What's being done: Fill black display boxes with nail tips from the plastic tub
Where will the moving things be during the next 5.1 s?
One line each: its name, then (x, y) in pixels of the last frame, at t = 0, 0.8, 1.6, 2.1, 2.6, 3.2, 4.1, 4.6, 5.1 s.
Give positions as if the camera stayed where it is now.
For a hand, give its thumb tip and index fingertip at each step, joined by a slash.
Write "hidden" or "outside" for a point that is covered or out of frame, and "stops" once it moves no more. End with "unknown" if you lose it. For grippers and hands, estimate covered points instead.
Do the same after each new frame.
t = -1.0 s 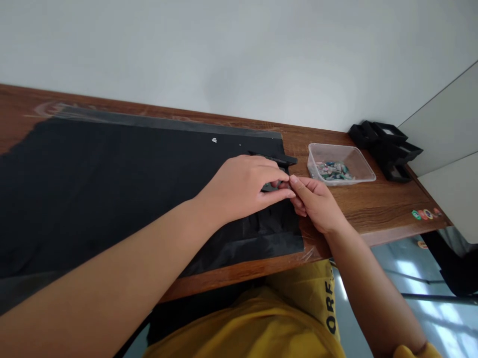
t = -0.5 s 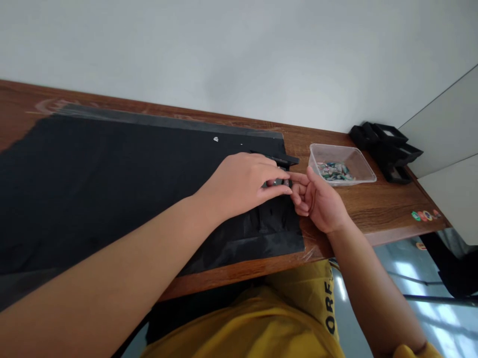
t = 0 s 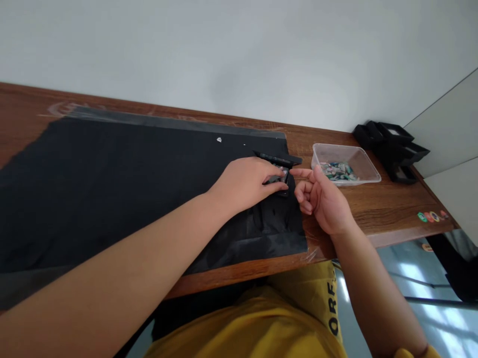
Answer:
left hand: (284, 184)/(279, 182) (281, 185)/(277, 182) (271, 186)/(272, 175) (261, 181)/(260, 174) (253, 179)/(259, 173) (255, 178)/(259, 172) (258, 181)/(261, 176) (267, 180)/(262, 165) (273, 186)/(270, 164)
right hand: (309, 159)/(291, 174) (292, 172)/(289, 183) (286, 181)/(285, 191) (284, 185)/(281, 195) (286, 183)/(284, 193) (285, 186)/(282, 186) (284, 189)/(277, 180) stops

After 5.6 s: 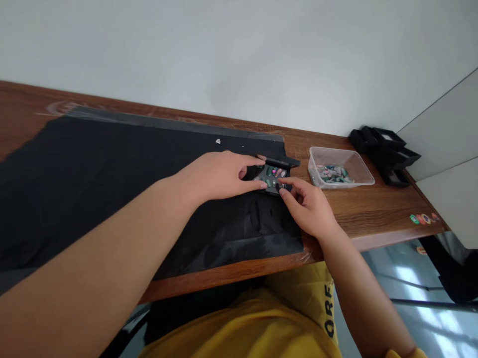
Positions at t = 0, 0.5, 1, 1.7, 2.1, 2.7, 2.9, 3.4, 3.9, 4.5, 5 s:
left hand: (267, 184)/(261, 164) (259, 178)/(260, 162) (246, 164)/(245, 158) (249, 163)/(247, 165) (254, 159)/(250, 163) (261, 164)/(251, 173) (262, 166)/(253, 166) (262, 169)/(257, 169) (262, 170)/(263, 168) (263, 168)/(260, 167) (266, 164)/(258, 168)
right hand: (281, 191)/(276, 181) (280, 191)/(276, 182) (280, 192)/(276, 184) (280, 193)/(276, 187) (280, 192)/(278, 190) (280, 193)/(277, 191) (279, 194)/(276, 192) (277, 195)/(276, 192) (278, 196)/(276, 191) stops

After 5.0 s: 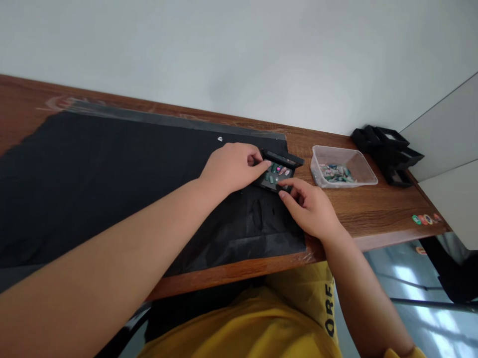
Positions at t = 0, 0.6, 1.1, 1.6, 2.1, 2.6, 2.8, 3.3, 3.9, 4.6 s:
left hand: (268, 163)/(260, 167) (250, 174)/(254, 162) (259, 174)/(255, 164) (261, 177)/(259, 160) (262, 180)/(251, 173) (263, 182)/(248, 177) (262, 182)/(250, 175) (265, 181)/(262, 174) (271, 184)/(269, 174) (274, 186)/(273, 182)
right hand: (281, 193)/(277, 186) (285, 191)/(286, 192) (288, 186)/(289, 183) (286, 186)/(289, 187) (284, 186)/(290, 181) (283, 185)/(284, 185) (285, 187)/(285, 189) (279, 185)/(284, 187) (282, 185)/(288, 191) (284, 183)/(278, 179)

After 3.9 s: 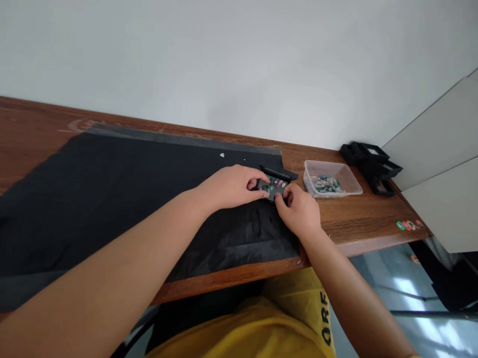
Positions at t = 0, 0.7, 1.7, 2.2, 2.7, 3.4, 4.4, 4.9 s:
left hand: (267, 194)/(266, 185) (270, 197)/(269, 193) (268, 194)/(268, 191) (261, 192)/(270, 192) (269, 191)/(280, 187) (278, 194)/(283, 194) (296, 199)/(299, 193) (295, 199)/(301, 195)
right hand: (278, 195)/(283, 201) (279, 194)/(274, 190) (278, 198)/(269, 190) (279, 196)/(268, 186) (275, 197)/(272, 180) (290, 189)/(280, 188) (292, 192)/(295, 179) (291, 193)/(294, 174)

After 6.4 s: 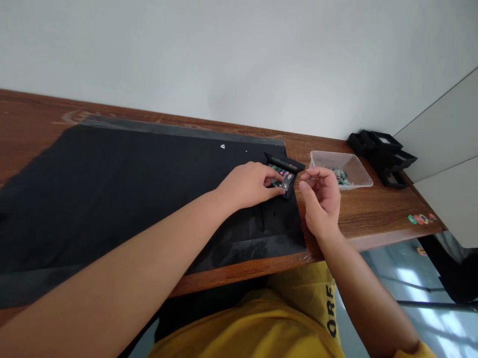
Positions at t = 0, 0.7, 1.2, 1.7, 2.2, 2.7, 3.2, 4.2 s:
left hand: (283, 190)/(281, 184) (254, 178)/(250, 166) (261, 185)/(257, 162) (261, 186)/(258, 163) (260, 186)/(260, 159) (261, 186)/(262, 167) (260, 187)/(263, 173) (254, 189)/(264, 161)
right hand: (303, 183)/(306, 175) (289, 190)/(277, 187) (287, 191)/(278, 190) (289, 192)/(284, 193) (287, 191)/(289, 196) (286, 192)/(286, 196) (295, 188)/(290, 190) (294, 191)/(290, 193)

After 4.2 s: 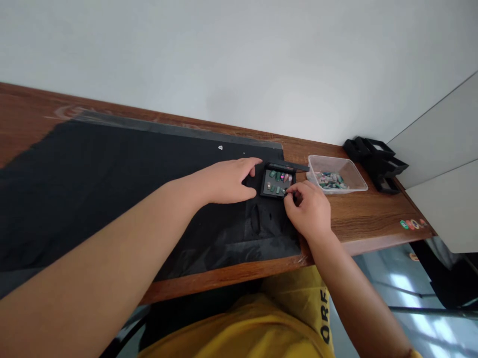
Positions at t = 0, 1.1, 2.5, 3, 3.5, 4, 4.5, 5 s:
left hand: (251, 191)/(261, 164) (252, 193)/(263, 168) (269, 192)/(262, 167) (271, 187)/(262, 171) (267, 182)/(260, 168) (265, 179)/(259, 171) (261, 178)/(260, 172) (261, 181)/(259, 171)
right hand: (291, 195)/(286, 196) (287, 191)/(282, 191) (284, 196)/(288, 193) (286, 194)/(288, 191) (285, 192)/(287, 193) (286, 190)/(292, 194) (294, 189)/(294, 195) (293, 190)/(291, 184)

